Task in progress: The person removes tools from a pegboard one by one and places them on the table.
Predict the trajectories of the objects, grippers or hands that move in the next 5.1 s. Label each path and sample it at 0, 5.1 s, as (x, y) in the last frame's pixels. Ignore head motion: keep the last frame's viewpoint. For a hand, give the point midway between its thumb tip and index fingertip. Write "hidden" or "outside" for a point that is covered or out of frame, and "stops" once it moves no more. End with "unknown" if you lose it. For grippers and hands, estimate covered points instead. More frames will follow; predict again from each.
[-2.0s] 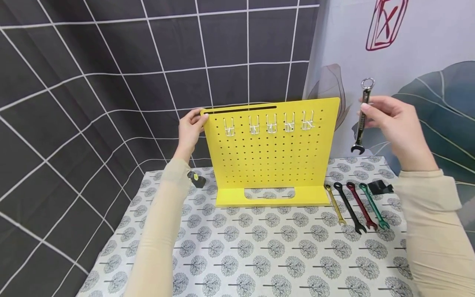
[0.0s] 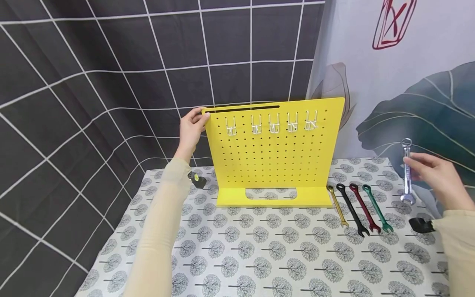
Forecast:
silver combination wrench: (407, 172) (394, 205)

